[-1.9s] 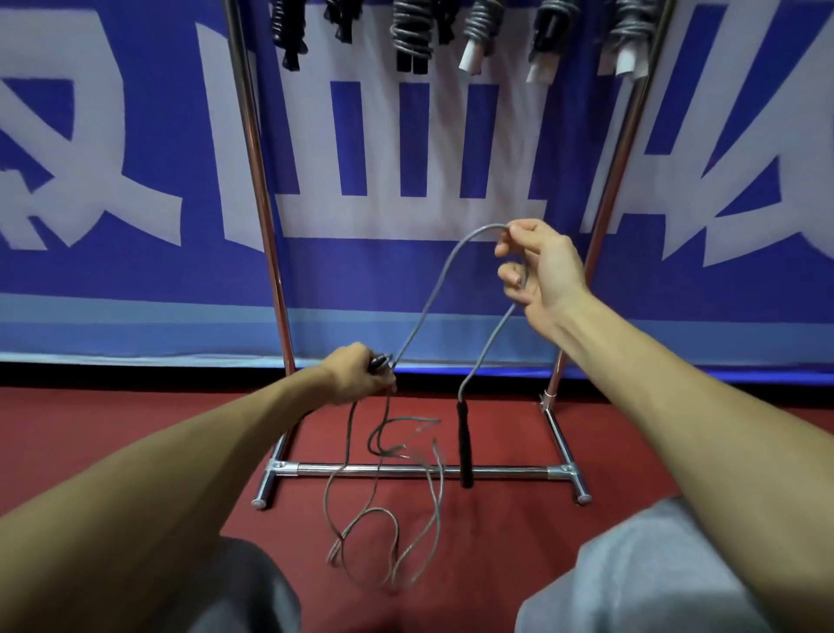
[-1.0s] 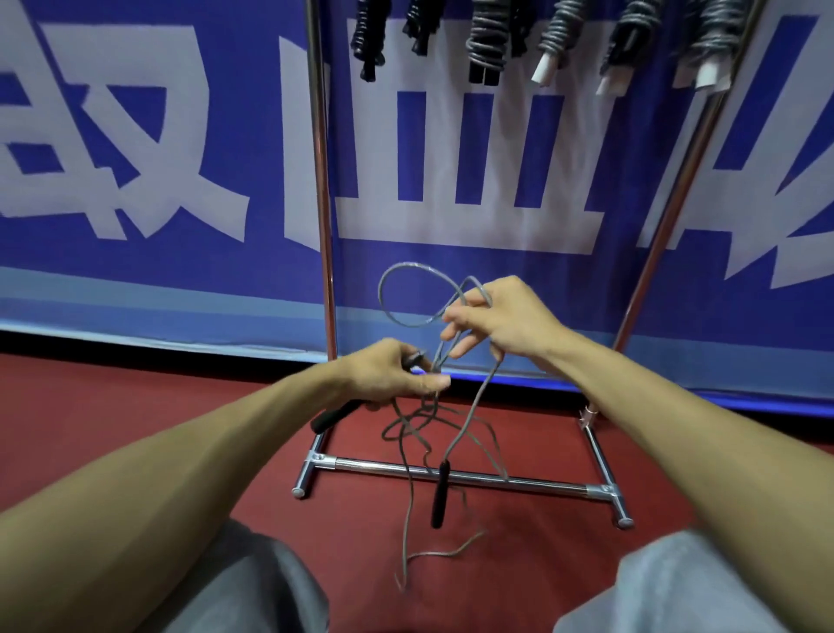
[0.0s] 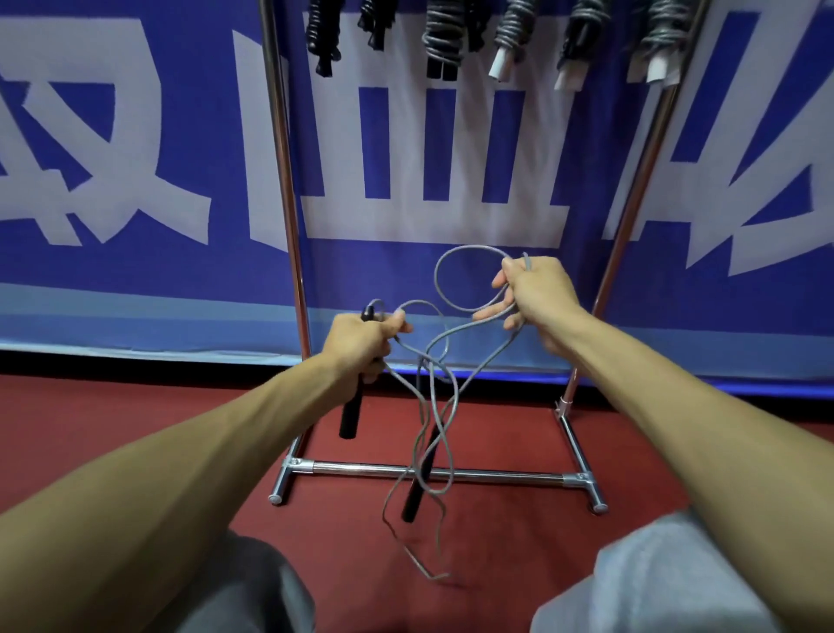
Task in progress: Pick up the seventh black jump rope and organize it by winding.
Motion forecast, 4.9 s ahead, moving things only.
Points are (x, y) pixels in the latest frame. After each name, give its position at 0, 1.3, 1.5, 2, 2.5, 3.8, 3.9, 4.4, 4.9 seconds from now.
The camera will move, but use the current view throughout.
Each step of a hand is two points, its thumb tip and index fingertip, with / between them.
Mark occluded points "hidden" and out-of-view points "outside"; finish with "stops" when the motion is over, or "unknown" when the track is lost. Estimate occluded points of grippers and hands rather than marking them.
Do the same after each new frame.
gray jump rope with black handles: (427, 378) (492, 422) (486, 421) (425, 366) (404, 381) (435, 387) (434, 392) (448, 416) (492, 397)
left hand: (405, 312)/(411, 332) (515, 438)/(506, 404) (494, 406)/(471, 416) (439, 272)/(434, 306) (426, 286)/(417, 334) (317, 395)/(304, 381) (327, 407)/(311, 390) (438, 350)/(439, 371) (484, 400)/(480, 383)
right hand: (508, 263)/(493, 288) (522, 238)/(500, 259) (549, 232)/(525, 253) (442, 322)/(483, 324) (424, 312)/(425, 313) (544, 279)/(535, 293) (527, 283)/(518, 299) (481, 245)/(480, 267) (530, 205)/(523, 222)

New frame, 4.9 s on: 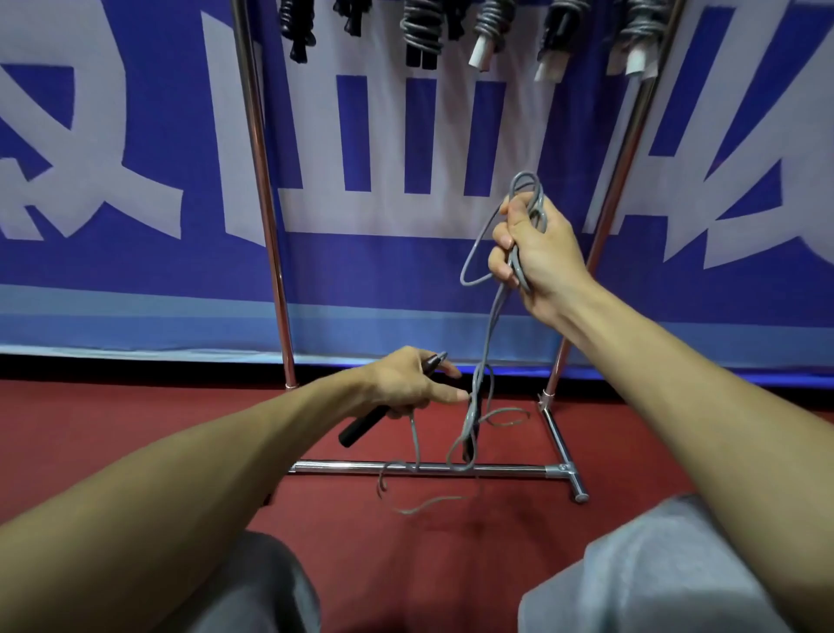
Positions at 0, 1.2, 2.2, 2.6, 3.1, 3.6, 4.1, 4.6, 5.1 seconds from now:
gray jump rope with black handles: (474, 392) (422, 368) (395, 394) (402, 411) (395, 387) (414, 450) (433, 436) (419, 388) (408, 381)
left hand: (467, 395)/(463, 378) (404, 295)/(384, 325) (305, 324)/(298, 349) (339, 335)/(323, 349) (336, 380)/(337, 376) (358, 420)/(336, 403) (272, 318)/(276, 320) (440, 401)/(455, 387) (428, 361)/(424, 384)
right hand: (511, 197)/(504, 214) (436, 357)/(460, 336) (524, 312)/(519, 320) (493, 303)/(493, 316) (503, 254)/(501, 252) (478, 316)/(490, 322) (479, 310)/(489, 318) (460, 253)/(467, 258) (500, 270)/(496, 299)

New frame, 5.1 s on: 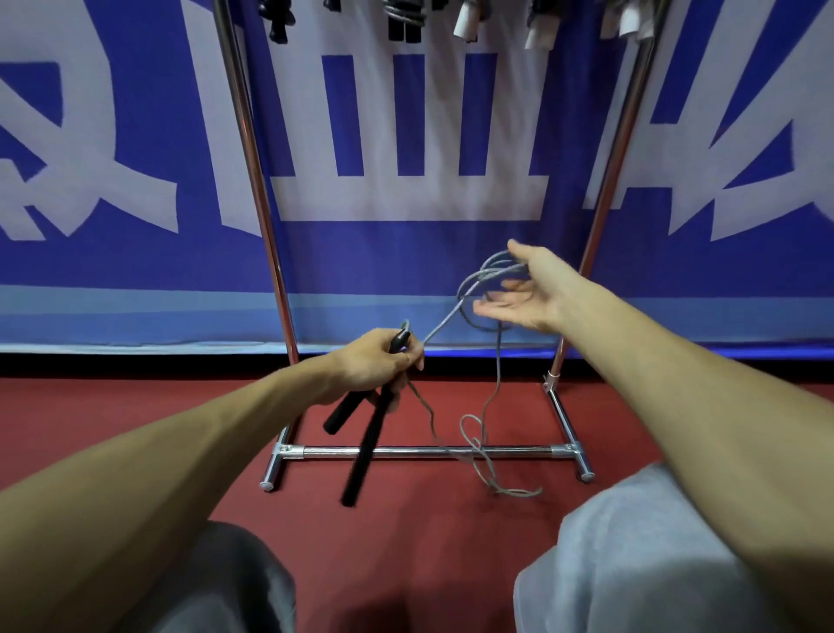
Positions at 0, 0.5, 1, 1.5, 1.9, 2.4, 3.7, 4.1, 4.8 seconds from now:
gray jump rope with black handles: (404, 365) (406, 380) (364, 332) (394, 299) (397, 294) (368, 244) (436, 318) (369, 243) (398, 325)
left hand: (422, 344)/(419, 367) (424, 343)/(391, 339) (402, 321)/(403, 343) (382, 326)/(354, 338) (386, 326)/(375, 334) (388, 253)/(350, 289) (417, 319)/(387, 342) (321, 264)/(355, 257) (370, 281)/(348, 325)
right hand: (493, 250)/(491, 279) (432, 288)/(422, 327) (399, 265)/(406, 298) (432, 271)/(419, 310) (425, 239)/(443, 278) (411, 270)/(436, 306) (444, 261)/(442, 270) (408, 288)/(409, 312) (412, 273)/(406, 285)

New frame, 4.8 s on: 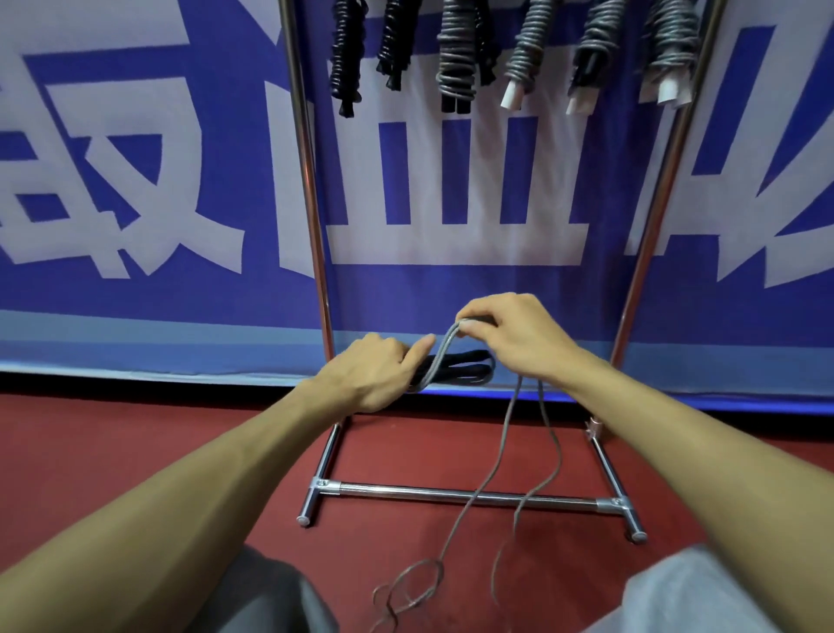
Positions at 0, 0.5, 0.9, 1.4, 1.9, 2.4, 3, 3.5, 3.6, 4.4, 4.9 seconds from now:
gray jump rope with black handles: (446, 368) (463, 352) (444, 293) (408, 357) (461, 391) (445, 303) (408, 319) (443, 389) (460, 399) (424, 315) (392, 351)
left hand: (420, 325)/(399, 366) (456, 370)/(441, 352) (426, 316)/(430, 289) (406, 371)/(393, 349) (463, 433)/(432, 395) (427, 334)/(429, 326) (416, 343)/(388, 334) (417, 408)/(413, 392) (421, 413)/(422, 395) (430, 324)/(430, 341) (378, 372)/(364, 350)
right hand: (460, 319)/(454, 330) (492, 316)/(483, 334) (501, 304)/(479, 318) (456, 371)/(461, 384) (466, 333)/(484, 337) (465, 336)/(458, 357) (473, 391)/(480, 400) (459, 369)/(456, 371) (465, 377)/(467, 361) (481, 408)/(483, 409) (460, 372)/(458, 385)

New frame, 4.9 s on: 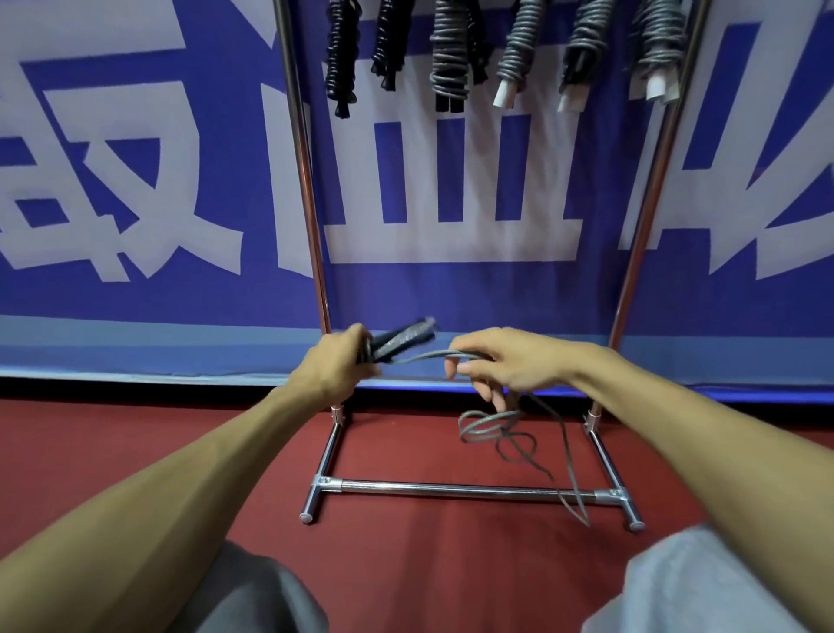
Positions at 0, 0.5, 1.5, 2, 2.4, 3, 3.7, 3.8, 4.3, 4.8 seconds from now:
gray jump rope with black handles: (391, 346) (447, 404) (359, 311) (422, 411) (459, 389) (373, 307) (435, 390) (453, 409) (462, 344) (344, 313)
left hand: (378, 367)/(364, 347) (451, 426)/(427, 397) (357, 312)/(357, 321) (404, 417)/(412, 395) (463, 419)/(462, 388) (374, 288)/(386, 316) (422, 414)/(426, 376) (435, 426)/(451, 390) (469, 356)/(464, 365) (341, 298)/(354, 317)
right hand: (458, 365)/(456, 378) (465, 332)/(494, 347) (473, 425)/(468, 412) (464, 350)/(454, 359) (485, 325)/(496, 336) (471, 402)/(467, 389) (447, 341)/(445, 340) (450, 344)/(458, 336) (488, 333)/(512, 348) (457, 393)/(467, 375)

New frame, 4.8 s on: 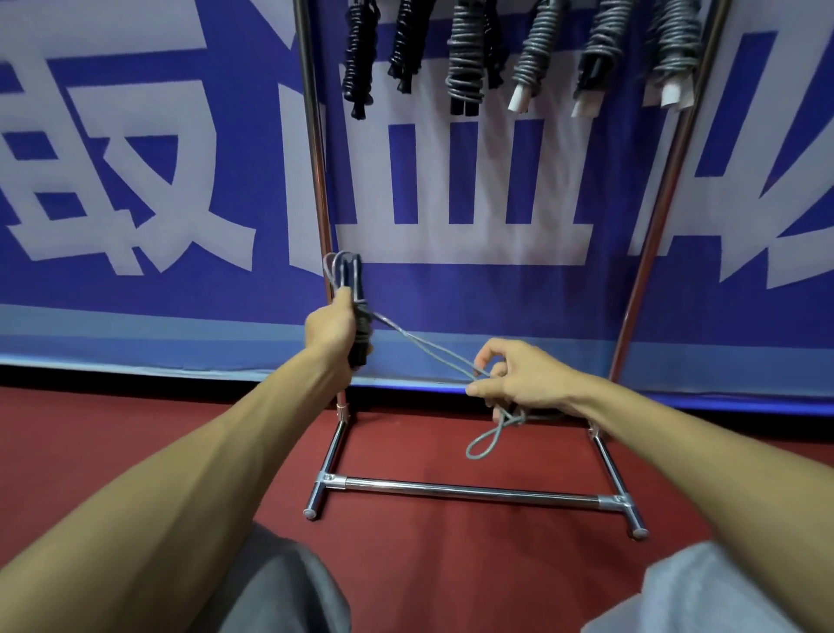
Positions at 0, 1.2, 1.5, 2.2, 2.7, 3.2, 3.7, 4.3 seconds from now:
gray jump rope with black handles: (356, 311) (504, 413) (472, 339) (351, 324) (341, 327) (360, 316) (447, 426) (460, 331)
left hand: (354, 296)/(366, 315) (491, 445)/(521, 418) (502, 340)/(493, 349) (361, 303)/(360, 321) (343, 306)/(348, 328) (366, 319)/(368, 333) (431, 441)/(437, 435) (471, 314)/(479, 330)
right hand: (465, 393)/(475, 375) (516, 308)/(510, 320) (514, 319)/(516, 339) (476, 389)/(463, 374) (500, 350)/(483, 366) (491, 374)/(489, 376) (480, 304)/(467, 325) (544, 312)/(531, 323)

